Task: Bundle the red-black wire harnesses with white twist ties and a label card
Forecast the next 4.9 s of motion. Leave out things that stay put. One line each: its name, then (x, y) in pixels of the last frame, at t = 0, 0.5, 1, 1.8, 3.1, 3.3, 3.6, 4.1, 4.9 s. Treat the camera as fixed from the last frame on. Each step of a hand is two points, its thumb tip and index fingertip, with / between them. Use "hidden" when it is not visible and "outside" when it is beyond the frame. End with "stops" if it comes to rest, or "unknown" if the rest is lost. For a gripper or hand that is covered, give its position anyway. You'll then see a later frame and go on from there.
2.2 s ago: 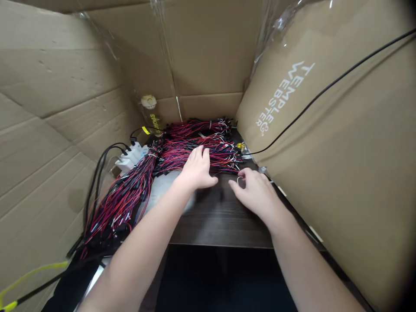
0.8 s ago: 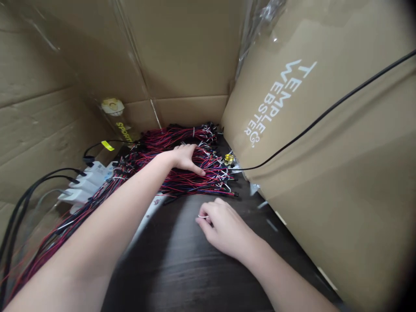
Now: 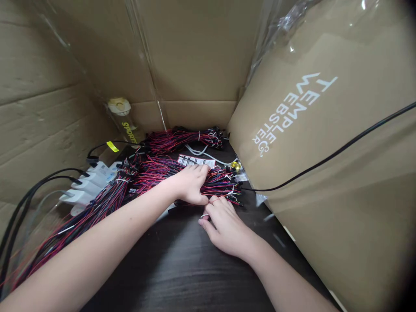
bunch of red-black wire harnesses: (184, 179) (187, 179) (187, 184) (178, 163) (186, 180) (184, 181) (185, 181) (177, 176) (178, 182)
white rubber band: (205, 217) (208, 217) (211, 228) (218, 222) hidden hidden hidden (219, 211) (223, 195)
left hand: (208, 199)/(208, 172) (214, 198)/(209, 174) (205, 192)/(209, 183) (200, 174)/(199, 152) (208, 201)/(213, 183) (206, 199)/(215, 185) (206, 197)/(213, 188) (205, 189)/(210, 178) (209, 191)/(209, 181)
right hand: (204, 220)/(206, 222) (209, 220)/(211, 223) (215, 235)/(214, 239) (219, 208)/(225, 220) (217, 192)/(216, 199) (216, 191)/(218, 200) (215, 186)/(220, 199) (225, 196)/(232, 215) (215, 192)/(219, 200)

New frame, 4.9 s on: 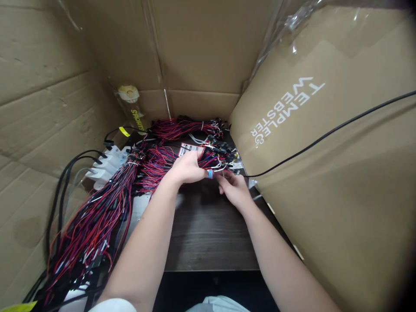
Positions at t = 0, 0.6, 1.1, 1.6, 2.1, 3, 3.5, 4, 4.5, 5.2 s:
white rubber band: (221, 176) hidden hidden hidden (210, 181) (213, 178) (213, 181) (246, 175) (211, 150) (233, 155)
left hand: (210, 173)/(210, 165) (210, 176)/(210, 169) (211, 176)/(208, 168) (212, 175)/(209, 166) (211, 173)/(209, 162) (213, 176)/(212, 163) (208, 176)/(211, 167) (209, 176)/(212, 167) (207, 176)/(211, 166) (199, 164)/(204, 157)
right hand: (215, 173)/(218, 181) (211, 171)/(219, 185) (222, 173)/(218, 175) (215, 182)/(218, 173) (200, 177)/(201, 165) (213, 163)/(207, 153) (211, 169)/(227, 156) (220, 165)/(254, 147) (198, 153)/(207, 148) (225, 157)/(229, 159)

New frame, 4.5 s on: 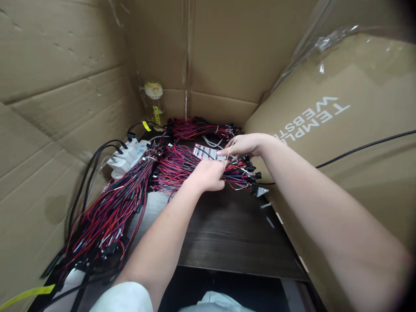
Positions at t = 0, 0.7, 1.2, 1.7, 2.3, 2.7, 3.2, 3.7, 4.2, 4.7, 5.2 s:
bunch of red-black wire harnesses: (205, 171) (199, 161) stops
white rubber band: (228, 154) (250, 162) hidden hidden (230, 170) (227, 162) (231, 167) (231, 172) (223, 178) (226, 173) (226, 172)
left hand: (221, 178)/(225, 170) (216, 167)/(221, 160) (210, 166)/(212, 163) (212, 167)/(215, 164) (210, 171)/(214, 166) (210, 163)/(211, 158) (213, 164)/(214, 160) (213, 164)/(214, 160) (212, 164)/(209, 159) (213, 165)/(214, 161) (214, 165)/(214, 161)
right hand: (216, 156)/(224, 152) (242, 163)/(245, 165) (228, 181)/(225, 170) (232, 183)/(227, 175) (227, 173)/(223, 163) (223, 164)/(222, 155) (233, 179)/(228, 165) (238, 175)/(239, 169) (225, 176)/(223, 178) (229, 170)/(226, 173) (231, 169)/(230, 175)

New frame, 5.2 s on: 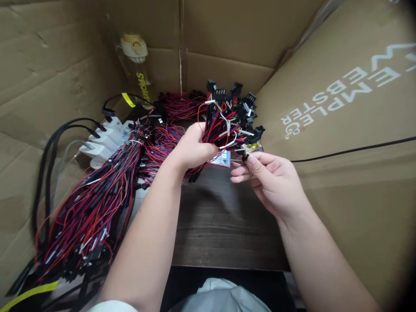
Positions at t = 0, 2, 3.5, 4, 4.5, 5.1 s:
bunch of red-black wire harnesses: (195, 145) (202, 153) (204, 152) (203, 154) (174, 131) (183, 131)
white rubber band: (235, 161) (274, 100) (275, 107) (226, 123) (218, 157) (214, 152)
left hand: (217, 151)/(218, 146) (228, 165)/(228, 161) (235, 167)/(233, 152) (229, 164)/(228, 151) (194, 136)/(187, 145) (216, 128)/(201, 138)
right hand: (244, 157)/(240, 164) (265, 92)/(262, 65) (283, 63)/(267, 63) (221, 87)/(228, 113) (230, 160)/(233, 156) (219, 160)/(228, 176)

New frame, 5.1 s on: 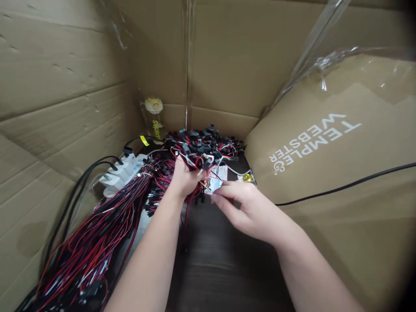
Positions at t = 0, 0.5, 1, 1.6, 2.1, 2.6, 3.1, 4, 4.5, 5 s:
bunch of red-black wire harnesses: (185, 169) (195, 176) (200, 176) (196, 173) (194, 174) (192, 174) (189, 175) (198, 180) stops
white rubber band: (209, 188) (224, 179) (230, 174) (226, 195) (218, 217) (202, 212) (237, 211) (236, 207) (238, 206) (270, 202)
left hand: (211, 168)/(200, 175) (227, 174)/(220, 174) (224, 184)/(224, 175) (217, 177)/(216, 170) (213, 175)/(214, 170) unknown
right hand: (213, 196)/(221, 210) (229, 176)/(215, 184) (239, 170)/(223, 177) (228, 202)/(231, 214) (226, 238)/(213, 251) (184, 267)/(173, 219) (275, 197)/(229, 179) (270, 194)/(235, 184) (275, 188)/(234, 175) (293, 189)/(245, 193)

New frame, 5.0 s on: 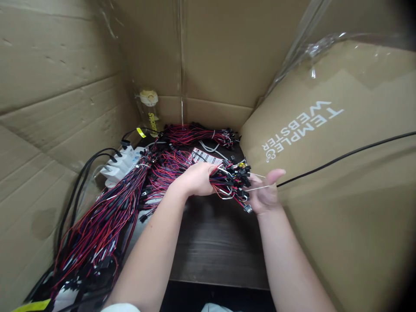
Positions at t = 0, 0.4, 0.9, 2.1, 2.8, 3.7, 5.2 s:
bunch of red-black wire harnesses: (193, 170) (192, 168) (190, 169) (198, 172) (191, 164) (189, 163) (202, 174)
white rubber band: (259, 185) (237, 190) (250, 196) (233, 196) (221, 189) (223, 183) (232, 191)
right hand: (278, 171)/(237, 178) (261, 186)/(214, 183) (290, 207)/(227, 169) (255, 201)/(220, 186) (235, 194)/(213, 169) (238, 180)/(222, 166) (221, 183)/(219, 165)

